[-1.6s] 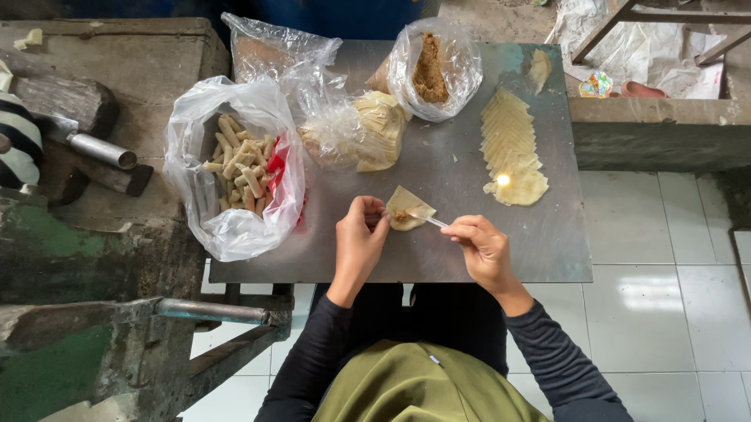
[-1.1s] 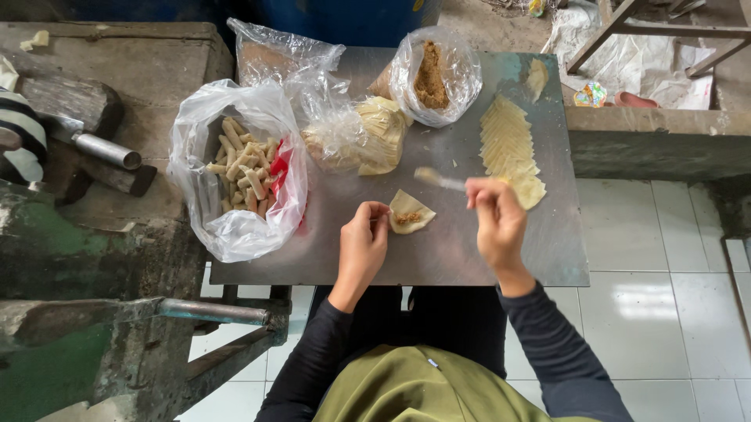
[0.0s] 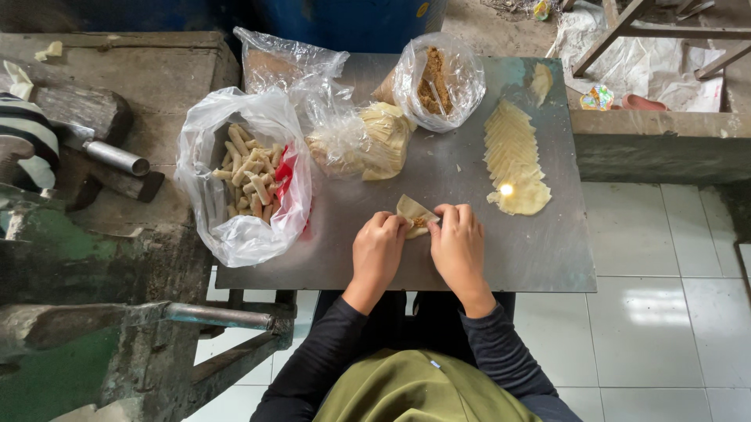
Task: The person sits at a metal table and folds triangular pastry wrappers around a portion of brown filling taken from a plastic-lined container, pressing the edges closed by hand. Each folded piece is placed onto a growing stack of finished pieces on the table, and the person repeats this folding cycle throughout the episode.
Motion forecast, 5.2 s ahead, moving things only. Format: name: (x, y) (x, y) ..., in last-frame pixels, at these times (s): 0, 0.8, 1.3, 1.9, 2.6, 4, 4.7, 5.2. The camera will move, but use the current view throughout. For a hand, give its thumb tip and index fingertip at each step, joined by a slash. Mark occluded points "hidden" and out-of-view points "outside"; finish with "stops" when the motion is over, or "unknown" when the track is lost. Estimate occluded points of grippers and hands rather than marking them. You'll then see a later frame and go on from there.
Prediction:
triangular pastry wrapper: (414, 216) (408, 214) (402, 210) (406, 204) (405, 201) hidden hidden hidden
triangular pastry wrapper: hidden hidden hidden hidden hidden hidden (502, 195) (567, 186)
left hand: (407, 225)/(402, 224) (404, 241)/(403, 223) (400, 212)/(392, 204) (400, 213)/(394, 214) (400, 202)/(392, 198) (331, 159)/(325, 161) (488, 208)/(487, 196) (478, 193)/(476, 192)
right hand: (430, 223)/(436, 216) (418, 231)/(410, 218) (409, 207)/(412, 204) (413, 211)/(418, 210) (411, 201)/(417, 197) (521, 192)/(523, 191) (512, 188)/(512, 190) (582, 167)/(578, 168)

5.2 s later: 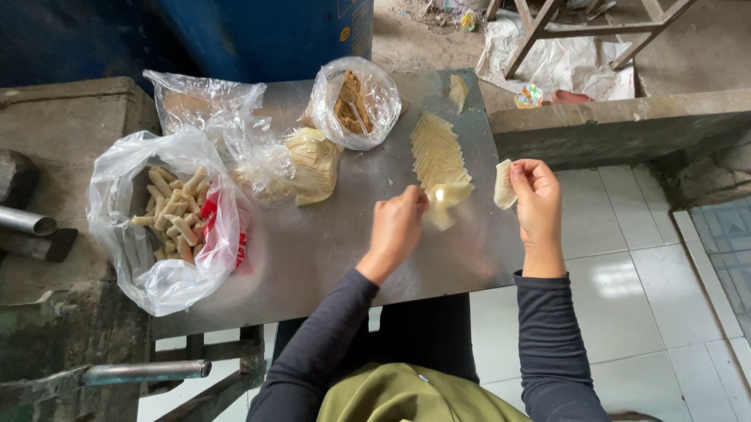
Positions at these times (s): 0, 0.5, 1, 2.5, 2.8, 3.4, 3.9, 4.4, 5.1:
small clear plastic spoon: (356, 116) (356, 116) (356, 116) hidden (383, 100) (386, 214) (370, 252) (403, 209) (362, 104)
triangular pastry wrapper: (442, 197) (349, 251) (353, 250) (353, 250) (353, 250) (353, 250) (354, 246) stops
triangular pastry wrapper: (505, 184) (450, 200) (450, 199) hidden hidden hidden hidden hidden hidden
left hand: (424, 202)/(421, 201) (330, 266)/(323, 253) (333, 259)/(319, 245) (345, 261)/(336, 253) (342, 258)/(336, 250) (341, 252)/(336, 245) (340, 249)/(332, 241) (339, 248)/(340, 244) (360, 256)/(356, 257)
right hand: (515, 165)/(512, 167) (469, 212)/(460, 210) (468, 195)/(465, 183) (379, 89)/(373, 85) (401, 95)/(394, 93) (423, 208)/(411, 205) (405, 262)/(385, 258) (437, 214)/(429, 207) (388, 247)/(394, 235)

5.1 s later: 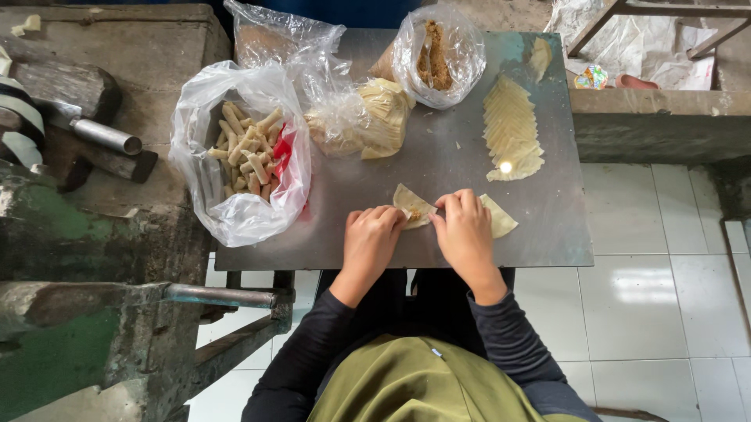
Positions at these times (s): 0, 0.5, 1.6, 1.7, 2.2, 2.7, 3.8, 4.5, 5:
triangular pastry wrapper: (412, 207) (403, 202) (401, 193) (401, 193) (401, 191) (405, 208) hidden hidden hidden
triangular pastry wrapper: (499, 217) (499, 217) (499, 217) (499, 217) (499, 217) (499, 217) (438, 182) (411, 205) (411, 205)
left hand: (404, 220)/(400, 220) (400, 225)/(399, 219) (401, 202)/(389, 198) (403, 198)/(388, 194) (392, 190)/(387, 187) (397, 215)/(391, 212) (271, 135)/(237, 132) (403, 208)/(394, 206) (391, 215)/(384, 208)
right hand: (432, 215)/(440, 205) (413, 223)/(409, 207) (408, 198)/(415, 194) (407, 196)/(414, 188) (408, 189)/(413, 186) (413, 207)/(417, 204) (443, 180)/(444, 181) (441, 92)/(439, 78) (427, 42)/(427, 41)

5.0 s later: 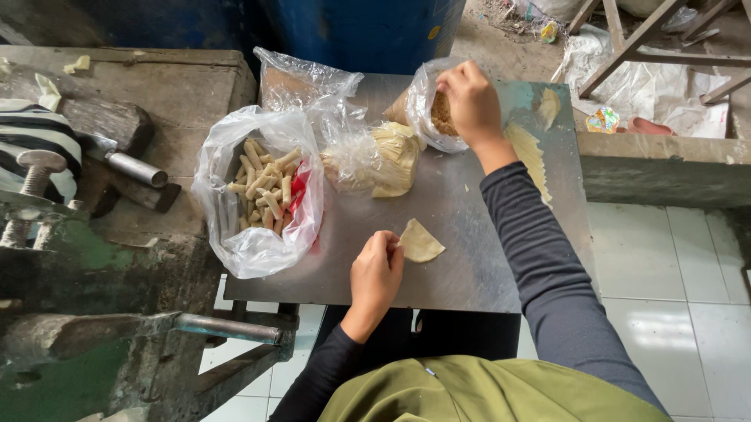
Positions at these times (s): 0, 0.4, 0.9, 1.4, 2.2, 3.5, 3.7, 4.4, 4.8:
small clear plastic spoon: (444, 99) (445, 95) (447, 89) (470, 102) (477, 97) (436, 254) (447, 249) hidden hidden
left hand: (399, 248)/(392, 240) (401, 249)/(389, 240) (401, 249)/(388, 239) (395, 248)/(387, 237) (398, 239)/(387, 231) (392, 240)/(385, 228) (395, 235)/(389, 232) (409, 246)/(404, 238) (410, 248)/(407, 245)
right hand: (440, 85)/(441, 84) (437, 79)/(443, 76) (456, 84)/(455, 85) (493, 93)/(481, 98) (512, 86)/(497, 92) (460, 268)/(448, 263) (473, 261)/(465, 256) (443, 203)/(453, 188) (434, 246)/(440, 239)

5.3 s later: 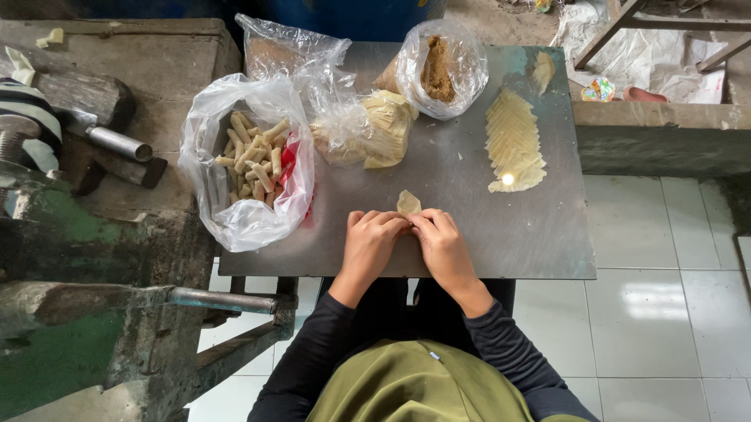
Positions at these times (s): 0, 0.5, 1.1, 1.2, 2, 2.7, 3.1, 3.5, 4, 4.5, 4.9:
triangular pastry wrapper: (408, 206) (409, 207) (406, 202) (406, 202) (405, 192) (406, 165) (243, 103) hidden hidden hidden hidden
triangular pastry wrapper: hidden hidden hidden hidden hidden hidden (500, 179) (505, 169) (491, 131) (440, 197) (443, 200)
left hand: (405, 229)/(405, 225) (397, 207)/(397, 206) (402, 212)/(396, 206) (404, 209)/(401, 207) (395, 191)/(384, 186) (402, 165)/(397, 164) (247, 116)/(237, 111) (470, 184)/(480, 172) (450, 163)/(457, 162) (424, 204)/(416, 177) (423, 196)/(420, 181)
right hand: (416, 229)/(411, 215) (414, 206)/(414, 199) (412, 209)/(419, 204) (412, 209)/(417, 204) (410, 189)/(416, 180) (474, 174)/(481, 170) (520, 177)/(521, 172) (512, 155)/(511, 156) (499, 131)/(498, 130) (477, 121)/(480, 112) (425, 113)/(424, 100)

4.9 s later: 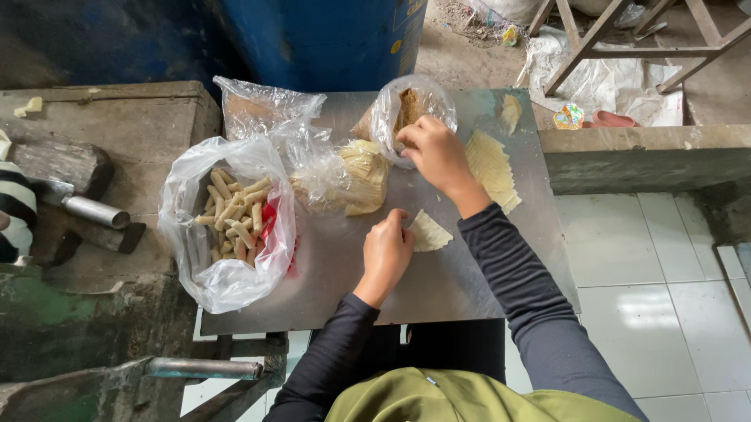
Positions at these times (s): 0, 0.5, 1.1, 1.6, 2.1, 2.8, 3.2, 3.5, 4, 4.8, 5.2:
small clear plastic spoon: hidden hidden hidden hidden (433, 112) (439, 237) (439, 245) (463, 202) hidden hidden hidden
left hand: (408, 231)/(405, 216) (407, 264)/(404, 235) (414, 254)/(407, 230) (408, 245)/(403, 223) (404, 257)/(397, 221) (396, 245)/(390, 216) (396, 243)/(388, 213) (392, 235)/(392, 212) (405, 236)/(395, 211) (416, 244)/(414, 228) (413, 248)/(417, 232)
right hand: (404, 151)/(403, 139) (403, 133)/(402, 131) (400, 102)/(401, 96) (410, 102)/(410, 101) (461, 92)/(448, 104) (470, 232)/(458, 232) (463, 256)/(456, 250) (496, 211)/(488, 212) (440, 202)/(445, 178) (443, 239)/(446, 238) (427, 253)/(428, 236)

